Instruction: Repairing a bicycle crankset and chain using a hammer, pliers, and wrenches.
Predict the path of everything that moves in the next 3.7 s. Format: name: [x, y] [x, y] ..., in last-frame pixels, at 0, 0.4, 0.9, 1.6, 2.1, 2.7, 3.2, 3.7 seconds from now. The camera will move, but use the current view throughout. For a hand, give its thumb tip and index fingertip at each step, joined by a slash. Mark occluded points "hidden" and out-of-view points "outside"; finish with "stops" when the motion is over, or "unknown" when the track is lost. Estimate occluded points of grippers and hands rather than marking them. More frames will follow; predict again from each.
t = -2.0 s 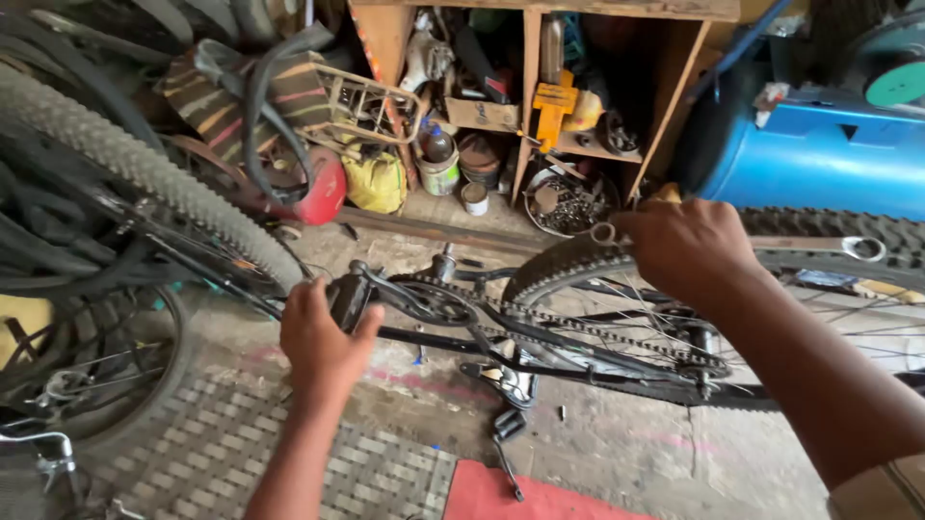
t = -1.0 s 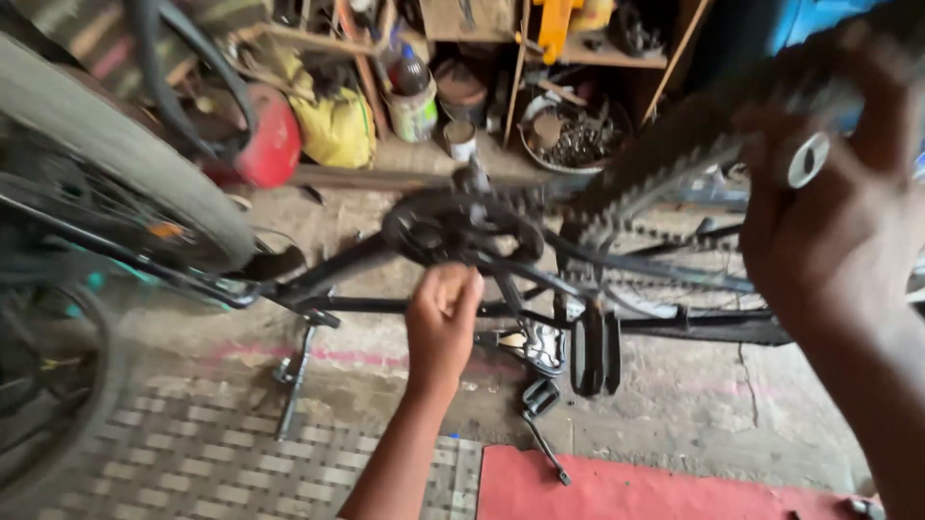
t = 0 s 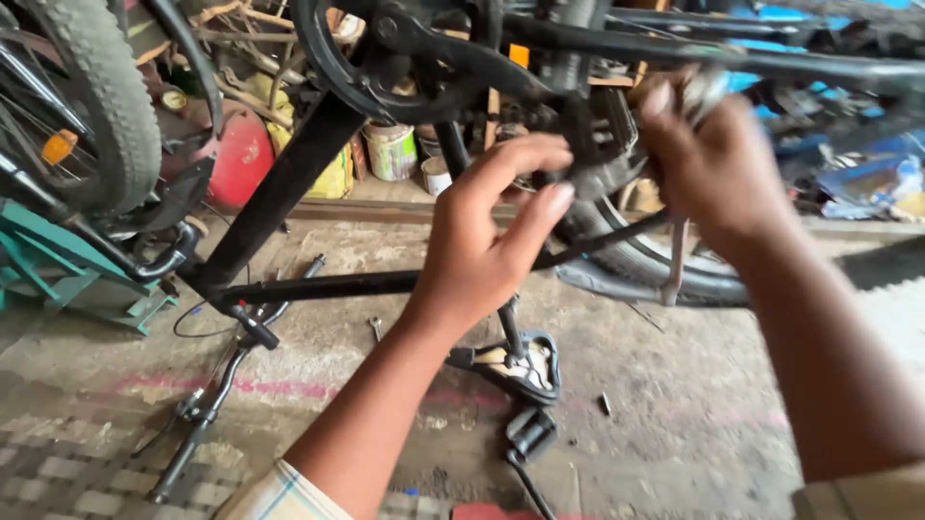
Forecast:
long silver ring wrench: [685, 195] [630, 357] [660, 472] stops
detached crank arm with black pedal: [523, 451] [523, 451] [523, 451] [528, 466] [454, 440] [436, 433] stops
left hand: [560, 181]/[564, 150] [530, 370]/[528, 344] [552, 418]/[553, 387] [501, 412]/[500, 379] [470, 424]/[470, 385] [488, 421]/[490, 384] [548, 423]/[555, 382] [547, 377]/[547, 335]
right hand: [651, 94]/[639, 118] [607, 358]/[619, 378] [605, 422]/[612, 406] [539, 443]/[571, 411] [464, 467]/[467, 437] [561, 371]/[575, 354] [760, 384]/[770, 360] [684, 375]/[689, 345]

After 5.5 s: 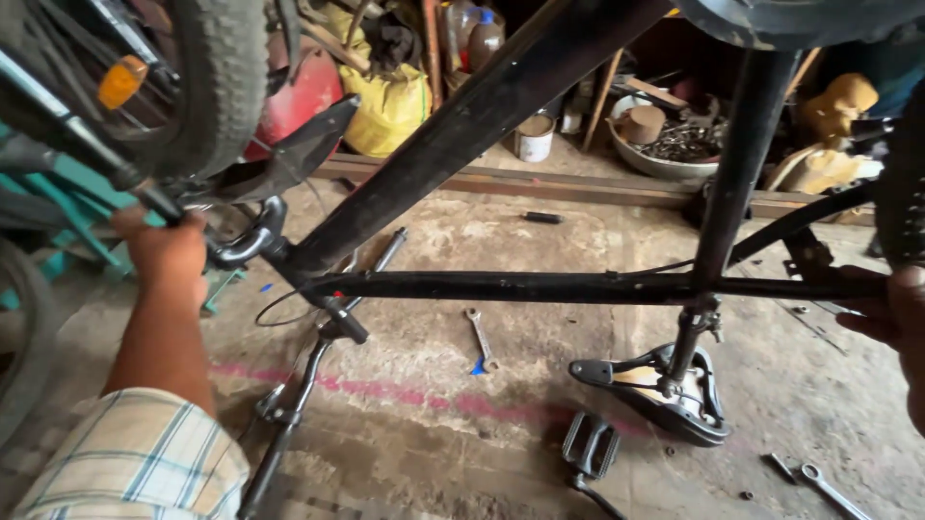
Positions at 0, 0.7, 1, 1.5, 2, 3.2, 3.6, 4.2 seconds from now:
black bicycle: [744, 159] [729, 138] [696, 155] [743, 166] [701, 122] hidden [659, 125] [738, 147]
left hand: [203, 216]/[146, 197] [151, 303]/[161, 315] [168, 295]/[176, 311] [214, 316]/[198, 317] [201, 318]/[188, 334] unknown
right hand: [892, 270]/[852, 276] [874, 211]/[868, 203] [832, 229]/[840, 209] [876, 230]/[866, 232] [843, 159]/[834, 159] [727, 387]/[713, 357] [722, 363]/[714, 358] outside

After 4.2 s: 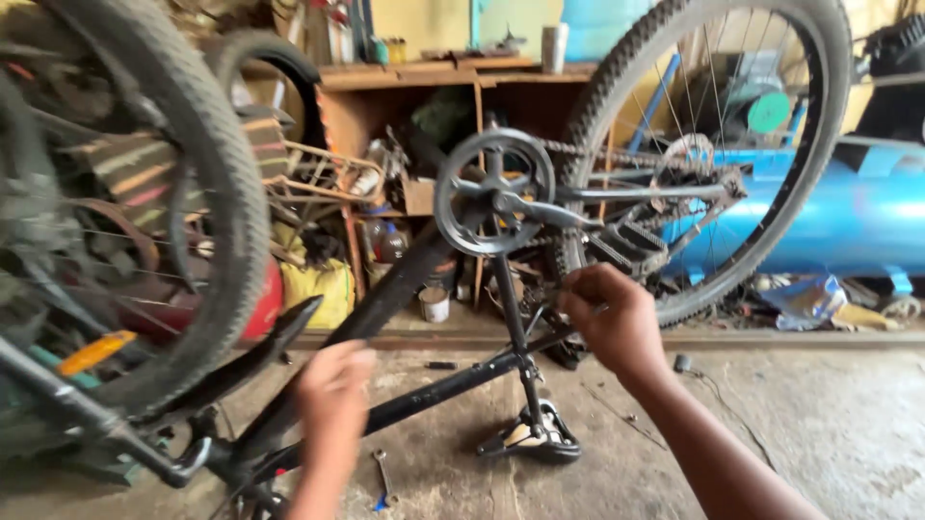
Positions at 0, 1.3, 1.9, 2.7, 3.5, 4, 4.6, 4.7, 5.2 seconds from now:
crankset with chainring and pedal: [496, 192] [496, 192] [496, 192] [477, 216] [480, 209] [480, 212] [478, 209] [478, 208] [470, 172]
small metal cotter pin: [561, 300] [599, 225] [535, 62] [466, 72] [511, 122] [457, 74] [455, 78] [457, 83] [470, 87]
left hand: [363, 358]/[356, 351] [485, 282]/[476, 272] [428, 130]/[426, 133] [451, 152]/[457, 167] [445, 154]/[456, 165] [447, 152]/[460, 165] [445, 151]/[456, 160] [446, 153]/[457, 163] [409, 108]/[434, 131]
right hand: [564, 300]/[566, 289] [587, 250]/[581, 256] [541, 144]/[540, 130] [500, 155]/[502, 143] [558, 187]/[561, 181] [502, 157]/[500, 144] [500, 157]/[499, 146] [497, 162]/[496, 151] [510, 163]/[506, 149]

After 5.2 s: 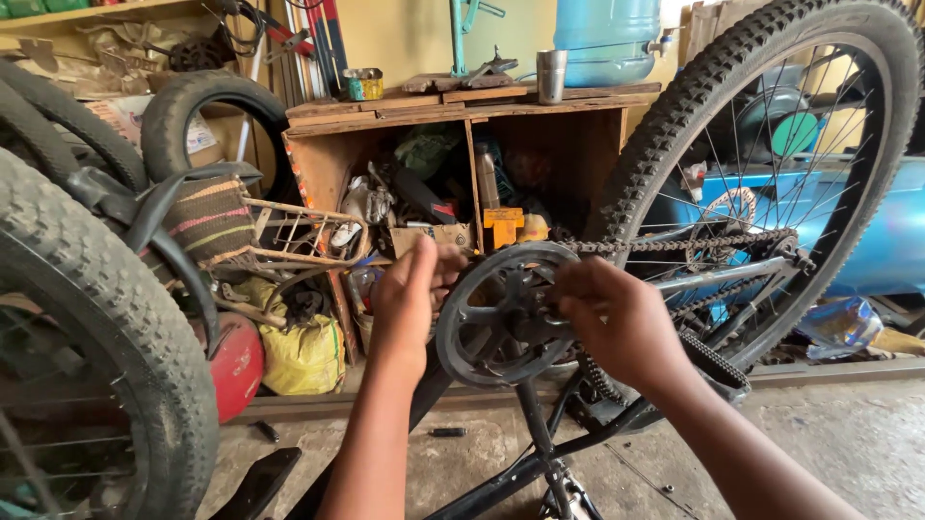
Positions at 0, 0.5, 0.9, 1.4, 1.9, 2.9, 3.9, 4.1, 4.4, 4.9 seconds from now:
crankset with chainring and pedal: [510, 315] [509, 316] [537, 318] stops
left hand: [425, 239]/[456, 254] [432, 254]/[451, 270] [540, 326]/[490, 296] [582, 311]/[526, 271] outside outside outside outside outside outside
right hand: [565, 306]/[556, 282] [542, 356]/[547, 278] [563, 349]/[555, 292] [577, 351]/[569, 294] outside outside outside outside outside outside

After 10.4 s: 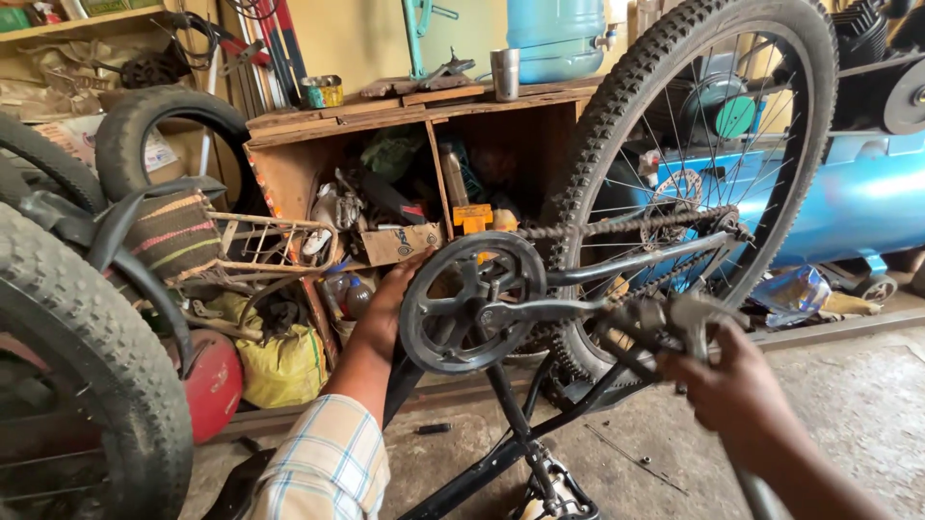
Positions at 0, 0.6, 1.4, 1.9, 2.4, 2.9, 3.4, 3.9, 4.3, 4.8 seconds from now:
crankset with chainring and pedal: [473, 303] [460, 309] [474, 307] [472, 304] [478, 302] [475, 305] [477, 298] [498, 309] [501, 301] [517, 317]
claw hammer: [715, 378] [739, 328] [586, 256] [543, 227] [601, 265] [581, 276] [574, 266] [565, 378] [559, 357] [691, 416]
left hand: [426, 250]/[442, 249] [420, 269]/[427, 260] [425, 326]/[422, 317] [428, 331]/[425, 318] [432, 331]/[435, 334] [434, 331]/[435, 322] [434, 328]/[430, 319] [452, 339]/[443, 317] [460, 334]/[450, 312] [488, 260]/[466, 238]
right hand: [661, 358]/[683, 330] [670, 293]/[698, 274] [509, 249]/[495, 239] [508, 234]/[492, 213] [513, 251]/[505, 238] [523, 252]/[516, 235] [548, 279]/[545, 259] [570, 391]/[556, 328] [565, 378]/[552, 318] [679, 374]/[671, 370]

